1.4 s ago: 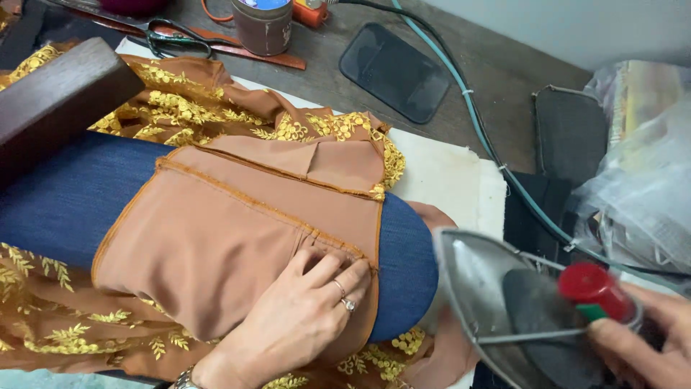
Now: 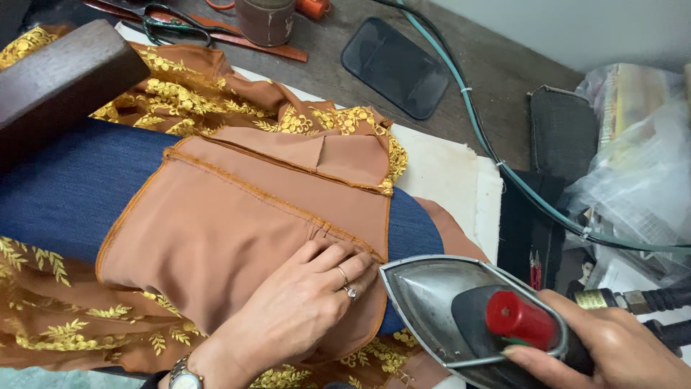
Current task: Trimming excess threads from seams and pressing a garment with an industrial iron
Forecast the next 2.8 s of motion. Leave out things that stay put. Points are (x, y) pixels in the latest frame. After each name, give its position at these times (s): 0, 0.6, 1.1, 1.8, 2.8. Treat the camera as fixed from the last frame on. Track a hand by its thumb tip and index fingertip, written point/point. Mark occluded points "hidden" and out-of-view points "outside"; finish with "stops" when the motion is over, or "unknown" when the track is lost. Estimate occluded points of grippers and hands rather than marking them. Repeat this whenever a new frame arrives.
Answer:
steel steam iron with red knob: (480, 316) (466, 305) (456, 306) (471, 316) (450, 292)
tan garment with gold embroidery: (248, 221) (252, 217) (251, 213) (263, 235) (260, 235)
left hand: (357, 301)/(374, 266) (331, 269)/(346, 243) (326, 262)/(343, 237) (183, 189)/(131, 172) (179, 179)/(158, 198)
right hand: (514, 356)/(518, 315) (489, 326)/(506, 313) (478, 325)/(496, 312) (495, 327)/(510, 319) (478, 312)/(496, 294)

